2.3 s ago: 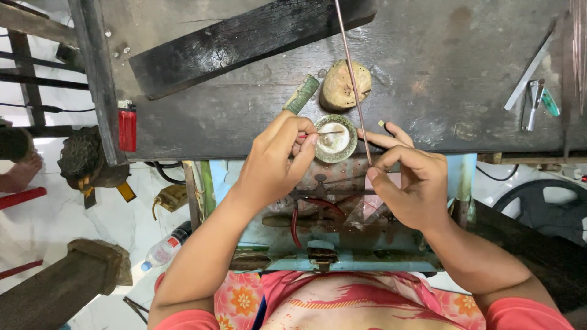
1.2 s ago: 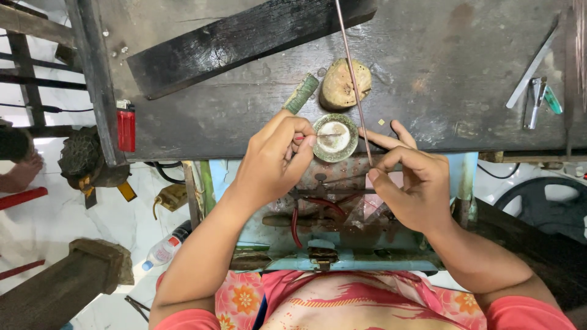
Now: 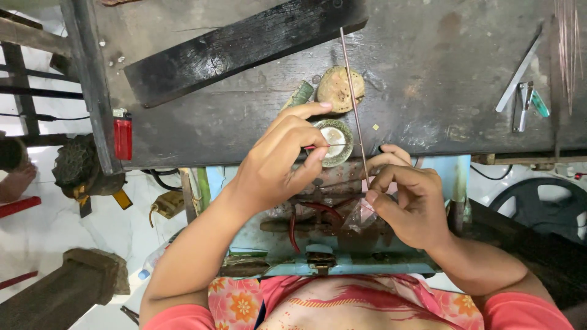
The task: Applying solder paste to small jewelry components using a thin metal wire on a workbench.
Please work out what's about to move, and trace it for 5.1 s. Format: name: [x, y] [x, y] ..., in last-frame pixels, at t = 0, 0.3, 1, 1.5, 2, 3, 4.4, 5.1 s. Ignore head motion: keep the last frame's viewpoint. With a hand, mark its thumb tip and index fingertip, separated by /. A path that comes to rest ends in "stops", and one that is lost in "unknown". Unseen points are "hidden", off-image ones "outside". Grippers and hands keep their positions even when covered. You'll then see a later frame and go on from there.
small green bowl of solder paste: [331, 143] [331, 143] [331, 143] [331, 143] [331, 143] [331, 147] [298, 127] [315, 144]
left hand: [326, 147]/[325, 146] [327, 150]/[326, 149] [327, 147]/[327, 146] [326, 145]/[325, 145] [309, 144]/[309, 142] [342, 164]/[316, 130] [311, 146]/[280, 110] [323, 164]/[302, 125]

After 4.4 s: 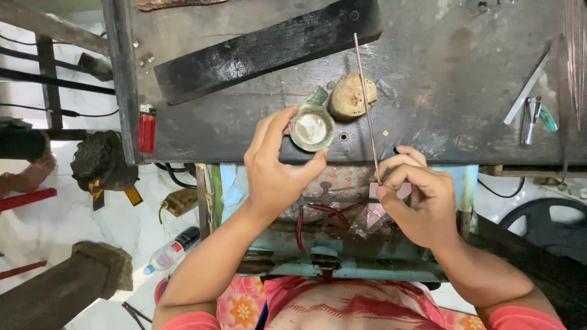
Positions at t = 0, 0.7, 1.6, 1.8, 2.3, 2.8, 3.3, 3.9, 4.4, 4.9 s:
thin wire pick with red handle: hidden hidden hidden hidden [319, 142] [319, 141] [324, 143] [338, 139] [341, 142] [343, 145]
small green bowl of solder paste: [312, 128] [327, 145] [337, 145] stops
left hand: [323, 147]/[296, 111] [334, 164]/[316, 126] [293, 146]/[309, 143] [299, 145]/[309, 143] [309, 144]/[312, 143] [310, 142]/[313, 141] [316, 145]/[319, 144] [331, 136]/[333, 141] [331, 140]/[332, 144] [332, 144]/[334, 147]

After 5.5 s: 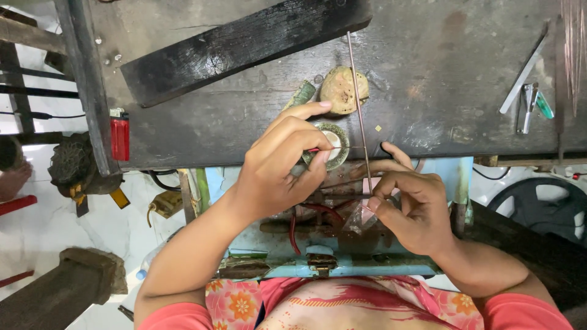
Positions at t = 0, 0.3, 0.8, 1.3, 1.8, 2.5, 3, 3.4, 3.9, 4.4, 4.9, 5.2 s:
thin wire pick with red handle: [334, 148] [333, 148] [329, 142] [325, 137] [332, 148] [330, 147] [331, 147] [331, 146] [308, 138] [312, 148] [305, 152] [305, 153]
small green bowl of solder paste: [331, 146] [331, 146] [331, 146] [331, 146] [331, 146] [331, 146] [331, 146] [331, 146] [331, 146] [331, 146] [319, 154] [318, 156]
left hand: [324, 147]/[325, 152] [323, 147]/[324, 152] [317, 144]/[323, 146] [315, 138]/[319, 140] [321, 148]/[325, 152] [321, 147]/[325, 153] [321, 147]/[325, 151] [319, 147]/[325, 151] [298, 140]/[299, 143] [304, 152]/[306, 152] [297, 155]/[299, 155] [297, 156]/[300, 157]

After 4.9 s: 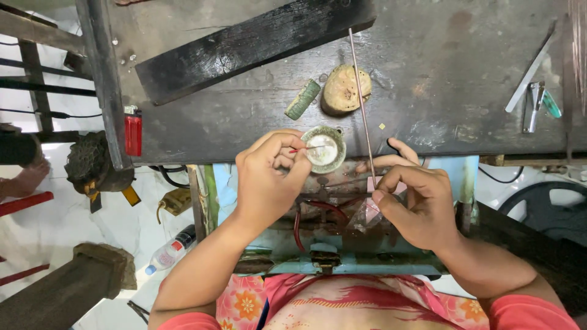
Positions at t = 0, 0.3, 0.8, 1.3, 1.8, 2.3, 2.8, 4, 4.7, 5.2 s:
thin wire pick with red handle: [309, 148] [309, 149] [311, 143] [321, 147] [313, 140] [313, 136] [315, 138] [331, 138] [336, 141] [335, 142]
small green bowl of solder paste: [323, 149] [322, 151] [324, 143] [335, 140] stops
left hand: [302, 151]/[303, 151] [302, 152]/[304, 153] [303, 146]/[305, 145] [314, 151]/[316, 150] [304, 144]/[307, 146] [303, 140]/[306, 141] [305, 144]/[309, 146] [323, 138]/[324, 142] stops

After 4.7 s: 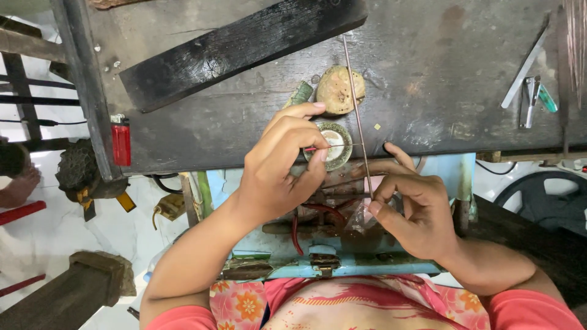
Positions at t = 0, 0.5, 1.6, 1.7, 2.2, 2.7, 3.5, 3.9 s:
thin wire pick with red handle: [330, 147] [329, 147] [327, 144] [327, 144] [328, 144] [329, 148] [304, 140] [311, 146]
left hand: [319, 146]/[321, 148] [320, 146]/[322, 151] [317, 144]/[321, 147] [316, 144]/[320, 147] [315, 144]/[319, 149] [318, 147]/[320, 152] [299, 145]/[303, 146] [303, 153]/[306, 152]

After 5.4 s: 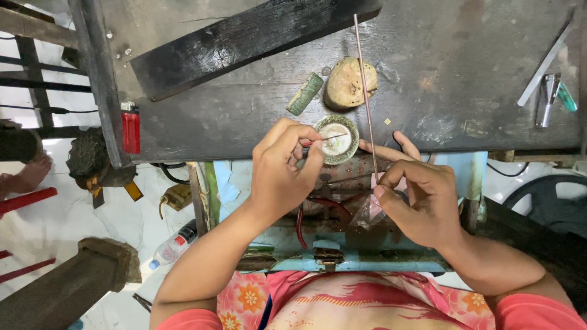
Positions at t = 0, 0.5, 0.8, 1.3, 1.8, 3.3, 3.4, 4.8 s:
long copper rod: [366, 100] [369, 106] stops
thin wire pick with red handle: [326, 138] [328, 148] [337, 127] [338, 131] [339, 132] [325, 145] [327, 145] [292, 118]
small green bowl of solder paste: [336, 139] [336, 139] [336, 139] [336, 139] [336, 139] [336, 139] [336, 139] [309, 120]
left hand: [316, 142]/[319, 144] [319, 147]/[321, 149] [330, 124]/[329, 129] [329, 132]/[328, 136] [329, 132]/[330, 136] [317, 151]/[319, 149] [323, 151]/[324, 150] [284, 124]/[287, 122]
right hand: [376, 182]/[391, 199] [380, 191]/[394, 206] [377, 192]/[390, 211] [375, 195]/[392, 208] [379, 196]/[393, 208] [384, 189]/[398, 209] [385, 190]/[399, 210] [384, 191]/[394, 209]

